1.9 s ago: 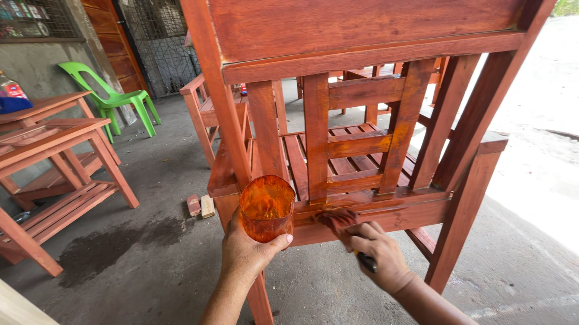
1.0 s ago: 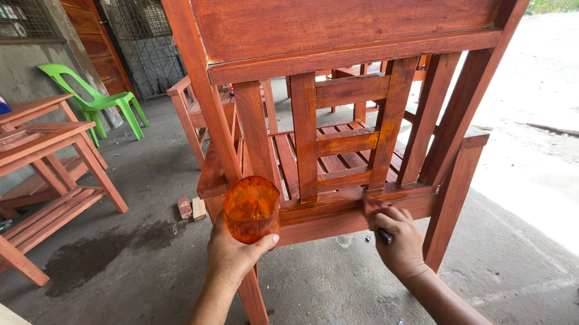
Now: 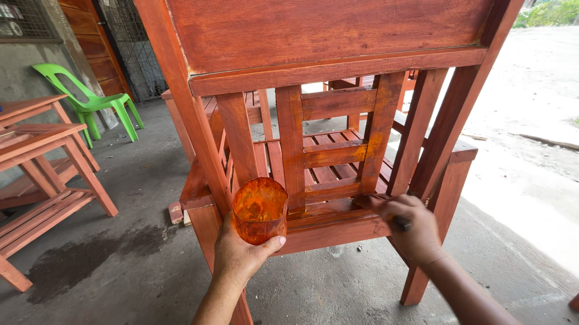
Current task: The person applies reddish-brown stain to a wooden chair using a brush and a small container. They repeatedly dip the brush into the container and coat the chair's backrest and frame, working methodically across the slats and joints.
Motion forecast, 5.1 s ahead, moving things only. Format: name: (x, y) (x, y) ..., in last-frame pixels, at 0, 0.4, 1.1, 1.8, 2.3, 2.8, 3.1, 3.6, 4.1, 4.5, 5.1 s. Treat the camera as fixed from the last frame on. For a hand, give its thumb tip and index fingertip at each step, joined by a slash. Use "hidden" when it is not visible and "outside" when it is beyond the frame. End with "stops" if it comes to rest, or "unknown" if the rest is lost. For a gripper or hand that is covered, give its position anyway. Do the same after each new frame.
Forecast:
orange-stained plastic cup: (261, 211) (264, 213) (269, 213) (255, 219) (253, 220) (238, 223) (216, 225) (207, 230) (197, 233) (194, 234) (185, 234)
paintbrush with black and yellow handle: (387, 212) (405, 207) (346, 218) (359, 209) (315, 223) (341, 220) (308, 213) (306, 216) (262, 220) (257, 224) (263, 219)
left hand: (282, 240)/(250, 209) (287, 244)/(255, 212) (290, 240)/(260, 208) (276, 247)/(247, 216) (275, 249)/(244, 218) (262, 251)/(234, 219) (240, 252)/(209, 221) (230, 259)/(202, 224) (221, 263)/(189, 228) (219, 263)/(186, 231) (209, 260)/(178, 229)
right hand: (380, 218)/(379, 220) (402, 211)/(403, 210) (347, 223)/(339, 221) (355, 212)/(350, 209) (311, 239)/(307, 242) (341, 224)/(338, 231) (313, 228)/(311, 228) (308, 224)/(304, 222) (268, 226)/(263, 225) (261, 225)/(251, 228) (260, 219)/(258, 225)

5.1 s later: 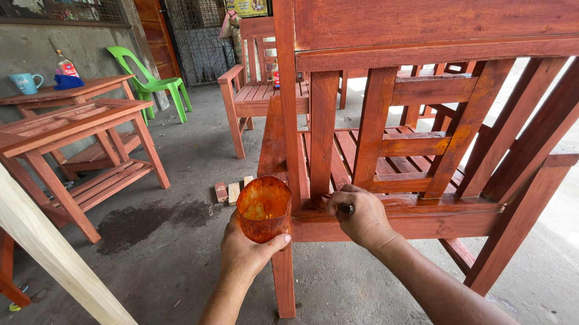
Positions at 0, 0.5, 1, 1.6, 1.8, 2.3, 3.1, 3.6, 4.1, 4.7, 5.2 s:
orange-stained plastic cup: (264, 209) (261, 212) (267, 206) (341, 201) (355, 201) (377, 200) (391, 201) (399, 201) (388, 202) stops
paintbrush with black and yellow handle: (337, 205) (323, 214) (313, 241) (454, 238) (505, 232) (452, 237) (512, 232) (466, 214) (485, 216) (525, 192) (501, 195)
left hand: (287, 236)/(257, 204) (284, 241)/(254, 208) (290, 236)/(261, 204) (363, 231)/(332, 194) (378, 232)/(343, 196) (399, 233)/(365, 195) (415, 233)/(380, 198) (421, 232)/(385, 195) (411, 234)/(376, 197) stops
right hand: (333, 205)/(332, 210) (321, 214)/(317, 212) (316, 257)/(308, 256) (453, 248)/(453, 247) (499, 239)/(500, 240) (450, 247)/(446, 246) (503, 230)/(508, 231) (469, 212)/(456, 211) (484, 211)/(479, 215) (511, 187)/(517, 188) (491, 192)/(499, 191)

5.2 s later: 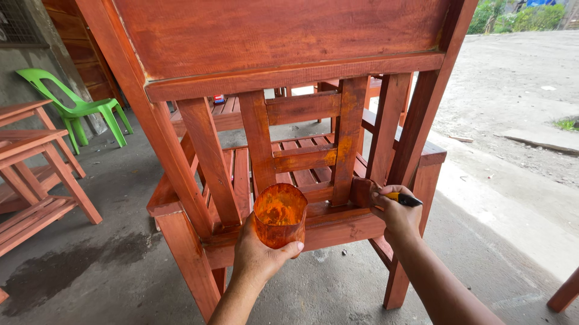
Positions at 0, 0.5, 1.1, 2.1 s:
orange-stained plastic cup: (280, 216) (292, 194) (296, 197) (288, 197)
paintbrush with black and yellow handle: (384, 195) (403, 123) (379, 178) (383, 105)
left hand: (299, 244)/(269, 210) (312, 223)/(286, 193) (315, 225)/(289, 193) (309, 226)/(281, 191)
right hand: (376, 193)/(382, 191) (394, 121)/(407, 120) (368, 178)/(371, 178) (377, 111)/(377, 107)

